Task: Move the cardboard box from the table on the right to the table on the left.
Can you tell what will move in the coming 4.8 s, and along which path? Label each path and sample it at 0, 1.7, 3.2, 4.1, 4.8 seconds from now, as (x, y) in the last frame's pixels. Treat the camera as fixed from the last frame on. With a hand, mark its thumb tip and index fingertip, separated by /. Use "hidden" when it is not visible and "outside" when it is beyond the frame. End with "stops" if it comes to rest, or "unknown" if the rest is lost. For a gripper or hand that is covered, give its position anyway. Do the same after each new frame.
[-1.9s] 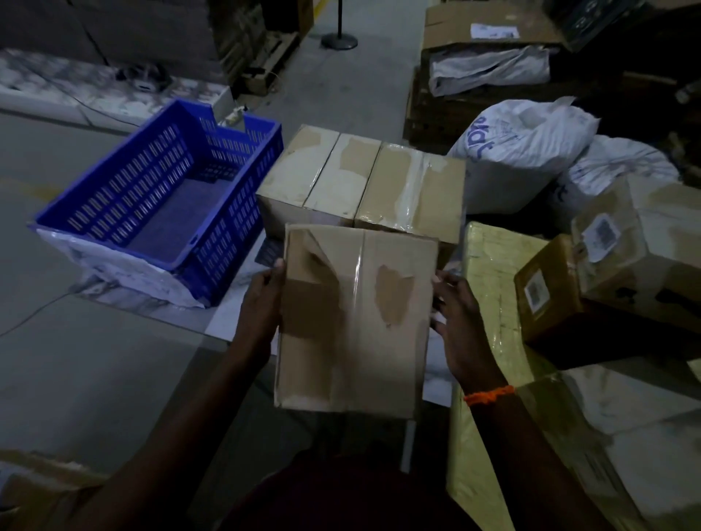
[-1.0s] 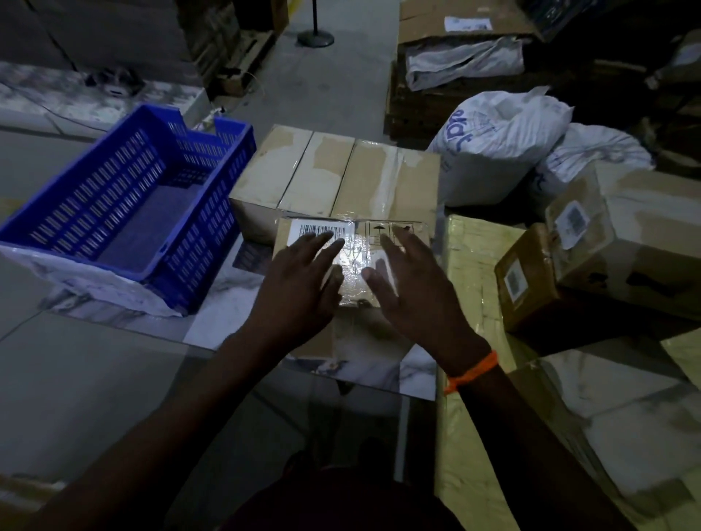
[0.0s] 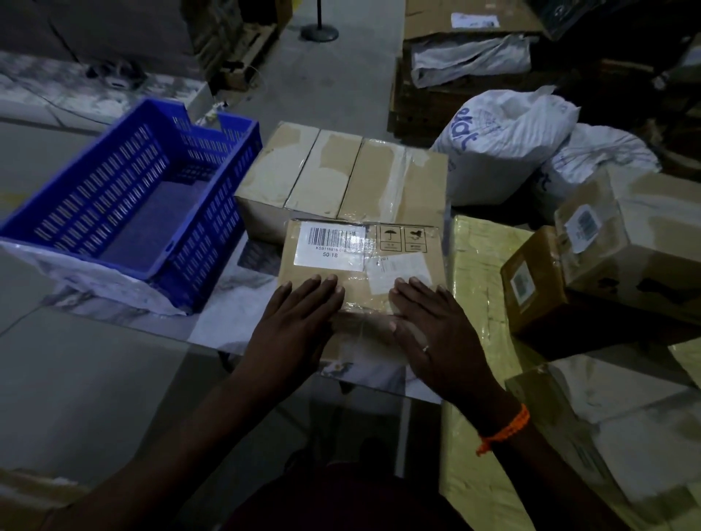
brown cardboard box with clear tape: (361, 282) (299, 273) (298, 205) (310, 152) (301, 134)
left hand: (330, 330)/(340, 291) (257, 295)/(248, 275) (188, 199)/(188, 164) (236, 119)/(236, 97) (275, 234)/(276, 221)
right hand: (392, 317)/(392, 290) (340, 307)/(339, 309) (300, 258)/(339, 202) (329, 139)/(348, 114) (345, 259)/(361, 237)

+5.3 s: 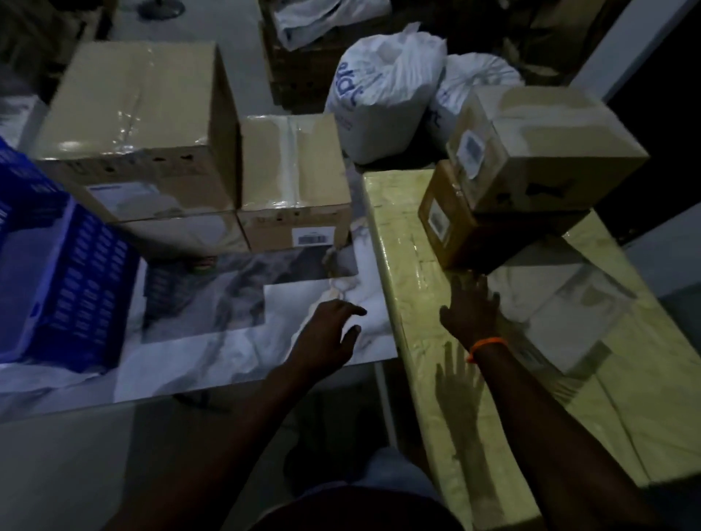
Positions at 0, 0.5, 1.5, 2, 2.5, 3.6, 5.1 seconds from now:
worn cardboard box with orange-brown tape: (553, 312) (567, 322) (412, 345) (242, 355) (247, 345) (241, 292) (234, 365)
left hand: (359, 327)/(361, 315) (485, 346)/(485, 327) (337, 400)/(336, 363) (203, 438)/(197, 408) (180, 385)/(177, 370) (143, 336)/(166, 327) (102, 380)/(134, 365)
right hand: (443, 309)/(458, 277) (495, 368)/(503, 337) (456, 429)/(474, 391) (318, 390)/(323, 354) (319, 314)/(320, 300) (343, 253)/(327, 262) (305, 265)/(292, 279)

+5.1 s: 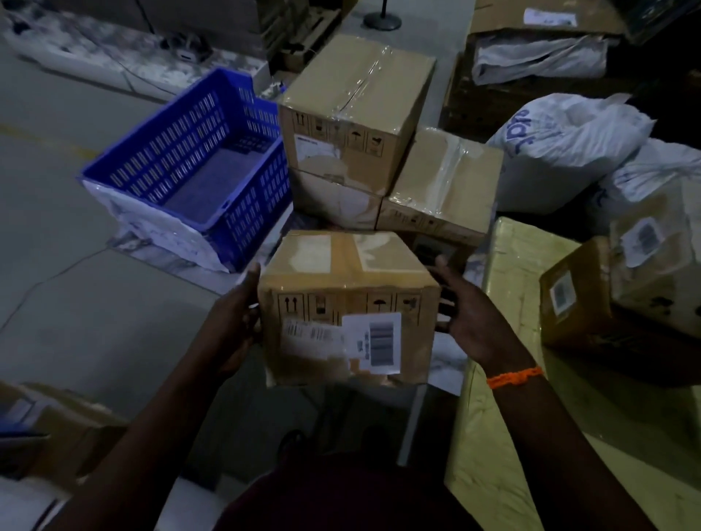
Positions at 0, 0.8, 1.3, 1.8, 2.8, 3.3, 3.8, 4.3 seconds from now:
worn cardboard box with orange-brown tape: (348, 309) (353, 326) (349, 318) (374, 260) (333, 265) (287, 260) (361, 281) (384, 293)
left hand: (259, 269)/(278, 272) (286, 309)/(291, 307) (289, 266)/(285, 262) (284, 249)/(300, 249) (305, 293)/(321, 256) (289, 239)/(249, 229) (264, 278)/(273, 257) (292, 290)/(298, 271)
right hand: (435, 263)/(415, 270) (446, 288)/(425, 297) (423, 265)/(409, 262) (460, 256)/(446, 252) (419, 281)/(413, 264) (382, 293)/(401, 292) (443, 297)/(451, 284) (461, 301)/(471, 285)

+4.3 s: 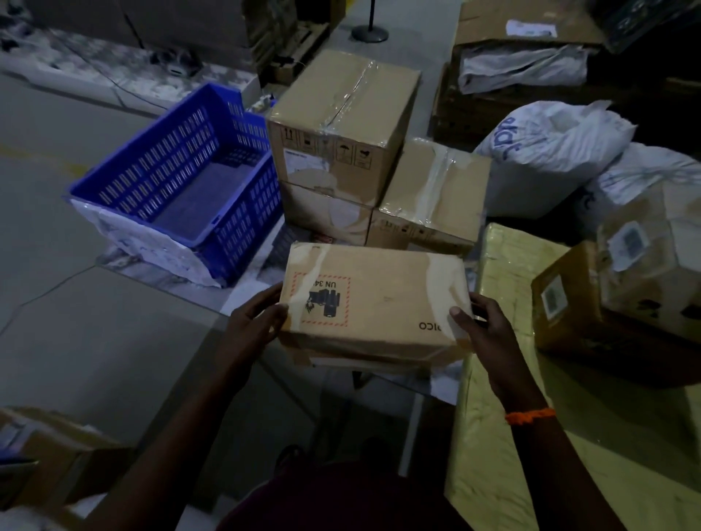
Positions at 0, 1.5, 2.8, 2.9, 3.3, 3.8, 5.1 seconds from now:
worn cardboard box with orange-brown tape: (376, 304) (378, 333) (392, 297) (393, 298) (394, 298) (393, 296) (388, 316)
left hand: (283, 304)/(289, 285) (288, 358)/(297, 343) (316, 297)/(307, 307) (316, 301)/(307, 304) (372, 299)/(373, 269) (380, 297)/(377, 270) (309, 317)/(302, 274)
right hand: (453, 310)/(462, 294) (458, 377)/(457, 348) (470, 323)/(481, 321) (470, 326)/(482, 322) (403, 298)/(412, 270) (396, 295)/(404, 265) (488, 298)/(482, 298)

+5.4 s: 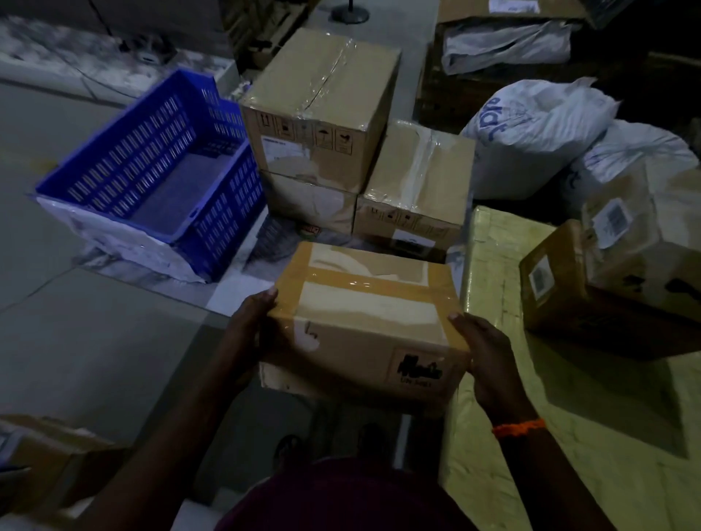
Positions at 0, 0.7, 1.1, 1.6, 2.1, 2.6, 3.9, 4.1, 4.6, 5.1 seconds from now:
worn cardboard box with orange-brown tape: (364, 325) (375, 311) (375, 312) (375, 312) (375, 312) (377, 313) (376, 291) stops
left hand: (279, 291)/(286, 292) (361, 315)/(353, 274) (368, 311)/(356, 275) (354, 380)/(353, 346) (337, 325)/(338, 305) (320, 297)/(301, 274) (369, 300)/(363, 264) (368, 300)/(362, 264) (358, 340)/(355, 297) (348, 276)/(340, 242)
right hand: (453, 315)/(448, 312) (388, 307)/(408, 275) (385, 301)/(402, 272) (387, 370)/(391, 342) (408, 326)/(413, 305) (436, 281)/(446, 273) (378, 293)/(398, 261) (379, 293)/(396, 260) (382, 331)/(395, 293) (414, 276)/(429, 247)

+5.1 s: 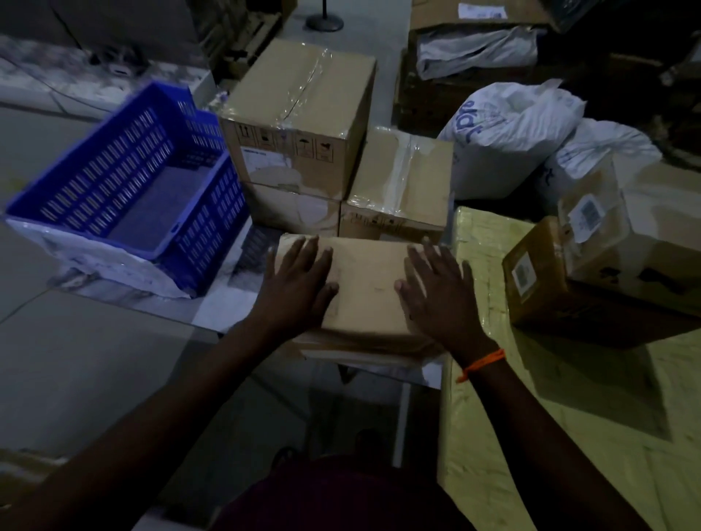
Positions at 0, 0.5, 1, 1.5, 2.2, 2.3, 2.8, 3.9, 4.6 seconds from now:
worn cardboard box with orange-brown tape: (367, 293) (365, 293) (348, 295) (347, 316) (348, 315) (348, 315) (347, 313) (348, 334) (361, 269)
left hand: (335, 283)/(326, 250) (316, 260)/(301, 238) (272, 291)/(269, 275) (281, 352)/(272, 324) (343, 309)/(333, 280) (345, 313)/(334, 282) (326, 370)/(320, 337) (320, 288)/(320, 277) (300, 270)/(285, 265)
right hand: (401, 280)/(413, 250) (422, 245)/(437, 241) (429, 294)/(434, 289) (433, 348)/(440, 333) (353, 301)/(370, 271) (352, 304)/(369, 274) (359, 372)/(369, 335) (417, 288)/(419, 282) (431, 272)/(438, 274)

